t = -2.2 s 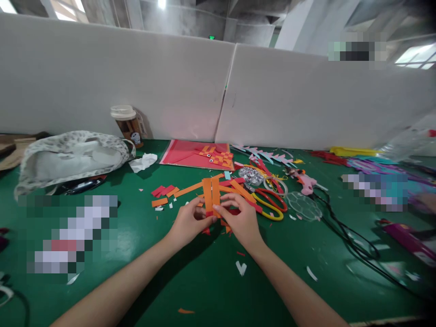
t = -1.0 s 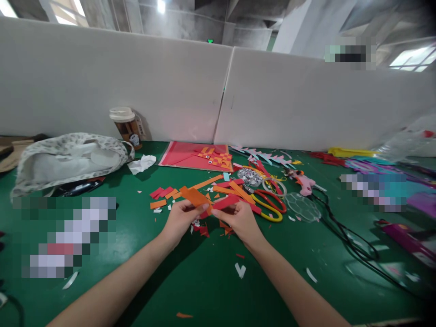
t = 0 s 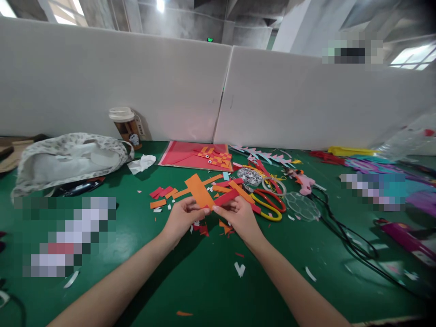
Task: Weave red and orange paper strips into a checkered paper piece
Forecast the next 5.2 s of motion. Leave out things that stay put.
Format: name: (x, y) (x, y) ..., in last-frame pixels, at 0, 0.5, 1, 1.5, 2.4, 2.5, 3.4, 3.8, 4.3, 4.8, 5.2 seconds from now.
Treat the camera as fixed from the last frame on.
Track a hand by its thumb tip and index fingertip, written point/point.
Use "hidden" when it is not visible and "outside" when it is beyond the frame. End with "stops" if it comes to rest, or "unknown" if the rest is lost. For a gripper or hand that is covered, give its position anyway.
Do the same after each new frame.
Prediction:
left hand: (211, 210)/(210, 203) (210, 211)/(209, 205) (210, 208)/(207, 205) (204, 201)/(204, 205) (213, 211)/(207, 202) (214, 212)/(208, 203) (208, 205)/(208, 205) (206, 202)/(204, 208) (206, 201)/(204, 195) (211, 211)/(205, 199) (209, 207)/(208, 201)

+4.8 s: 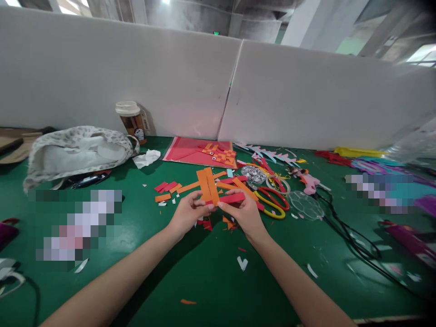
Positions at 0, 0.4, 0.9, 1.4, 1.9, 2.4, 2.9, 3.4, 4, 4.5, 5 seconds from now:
red and orange woven paper piece: (211, 192) (211, 192) (211, 193) (209, 195) (210, 197) (212, 193) (217, 197) (217, 199) (205, 190) (210, 192) (213, 195)
folded red paper strip: (259, 205) (259, 205) (259, 205) (259, 205) (259, 205) (259, 205) (259, 205) (259, 205) (240, 199) (236, 202) (235, 199)
left hand: (216, 206)/(210, 195) (215, 203)/(213, 197) (216, 203)/(213, 203) (213, 202)/(212, 199) (213, 201)/(213, 196) (215, 207)/(207, 193) (213, 203)/(205, 192) (213, 205)/(215, 200) (202, 194)/(202, 188) (205, 197)/(206, 191) (209, 201)/(210, 195)
right hand: (220, 203)/(228, 195) (220, 203)/(228, 195) (218, 205)/(227, 195) (216, 208)/(225, 199) (216, 209)/(223, 203) (219, 203)/(225, 201) (216, 207)/(224, 202) (214, 208)/(222, 203) (239, 198)/(245, 201) (232, 200)/(235, 200) (231, 201)/(229, 193)

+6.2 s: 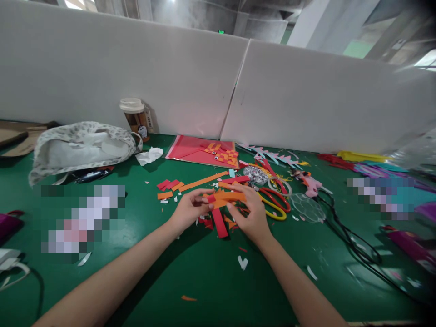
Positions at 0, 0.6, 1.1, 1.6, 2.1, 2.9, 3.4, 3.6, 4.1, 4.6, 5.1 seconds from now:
red and orange woven paper piece: (219, 203) (218, 204) (215, 207) (218, 193) (210, 188) (214, 189) (215, 189) (215, 189) (214, 190) (208, 190) (205, 189)
folded red paper strip: hidden hidden hidden hidden (236, 196) (237, 191) (229, 210) (231, 210) (231, 218) stops
left hand: (215, 206)/(214, 192) (218, 207)/(206, 202) (217, 207)/(217, 203) (213, 200)/(212, 194) (205, 193)/(204, 187) (211, 199)/(209, 190) (212, 201)/(211, 191) (210, 200)/(211, 191) (210, 196)/(209, 190) (206, 191)/(204, 188) (202, 188)/(202, 187)
right hand: (231, 203)/(228, 189) (225, 203)/(221, 202) (226, 203)/(217, 195) (221, 204)/(224, 200) (241, 195)/(240, 194) (244, 195)/(242, 185) (215, 210)/(219, 201) (220, 206)/(221, 203) (224, 211)/(220, 206) (251, 193)/(248, 188) (251, 191)/(251, 194)

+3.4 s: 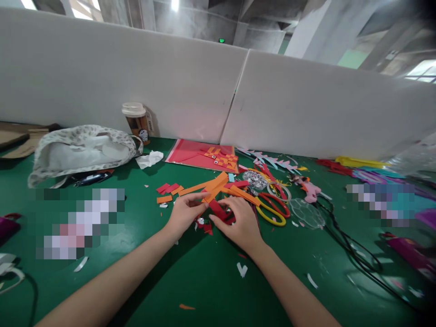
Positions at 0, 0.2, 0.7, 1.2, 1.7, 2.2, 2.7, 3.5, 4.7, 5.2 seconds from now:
red and orange woven paper piece: (214, 193) (214, 194) (213, 194) (207, 194) (204, 193) (202, 191) (193, 182) (211, 188) (216, 196) (216, 197)
folded orange paper strip: (245, 194) (245, 194) (245, 194) (243, 193) (242, 193) (238, 184) (224, 194) (217, 202) (223, 204) (224, 203)
folded red paper strip: (228, 215) (230, 216) (229, 231) stops
left hand: (211, 206)/(210, 195) (209, 204)/(210, 196) (209, 201)/(209, 194) (205, 195)/(203, 192) (202, 193)/(202, 191) (200, 190)/(199, 190) (191, 185)/(190, 183) (208, 197)/(207, 190) (210, 201)/(209, 197) (209, 203)/(209, 202)
right hand: (214, 215)/(218, 205) (219, 211)/(220, 207) (223, 216)/(219, 211) (250, 198)/(247, 193) (250, 196)/(250, 199) (240, 193)/(241, 197) (224, 201)/(227, 204) (219, 206)/(224, 197) (221, 208)/(222, 206) (222, 206)/(225, 206)

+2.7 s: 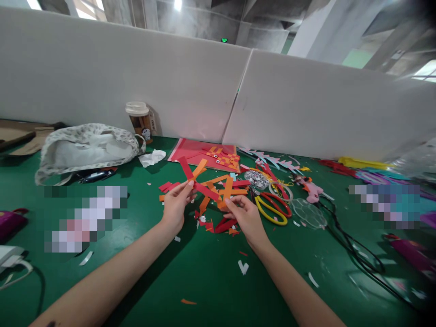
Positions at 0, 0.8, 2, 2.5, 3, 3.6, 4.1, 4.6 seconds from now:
red and orange woven paper piece: (196, 181) (213, 187) (218, 195) (219, 195) (221, 198) (223, 199) stops
folded orange paper strip: (227, 192) (219, 200) (226, 202) (227, 200) (233, 199) (235, 197) (236, 198) (232, 199)
left hand: (193, 183)/(192, 182) (211, 196)/(209, 189) (213, 200)/(212, 195) (212, 201)/(211, 201) (216, 203)/(217, 199) (219, 207)/(218, 201) stops
right hand: (226, 200)/(229, 203) (221, 205)/(227, 195) (223, 206)/(225, 205) (225, 204)/(227, 204) (226, 202)/(229, 201) (230, 197)/(235, 201) (226, 203)/(235, 203) (225, 205)/(232, 192)

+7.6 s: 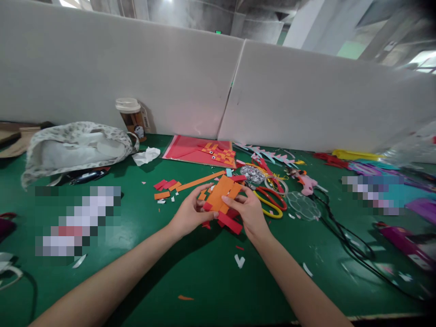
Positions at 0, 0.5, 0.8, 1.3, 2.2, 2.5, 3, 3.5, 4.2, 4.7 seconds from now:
red and orange woven paper piece: (222, 200) (224, 198) (224, 198) (223, 199) (210, 193) (208, 192) (208, 192) (196, 185) (199, 186) (202, 185)
folded orange paper strip: (230, 195) (231, 196) (230, 196) (229, 197) (215, 187) (212, 186) (213, 185) (199, 177) (203, 180) (205, 178)
folded red paper strip: (231, 214) (231, 214) (231, 214) (231, 214) (231, 214) (231, 214) (231, 214) (230, 214) (248, 181) (240, 189)
left hand: (220, 214)/(213, 187) (219, 214)/(217, 209) (219, 214)/(220, 203) (218, 218)/(220, 212) (215, 206)/(215, 204) (215, 205)/(215, 198) (215, 206)/(216, 198) (204, 192)/(204, 186) (207, 201)/(208, 188) (206, 205)/(211, 188)
right hand: (226, 196)/(233, 186) (224, 197)/(232, 186) (229, 195)/(237, 185) (228, 195)/(237, 185) (220, 205)/(224, 191) (220, 206)/(223, 192) (218, 205)/(222, 191) (240, 212)/(232, 208) (248, 185)/(250, 185) (238, 193)/(243, 187)

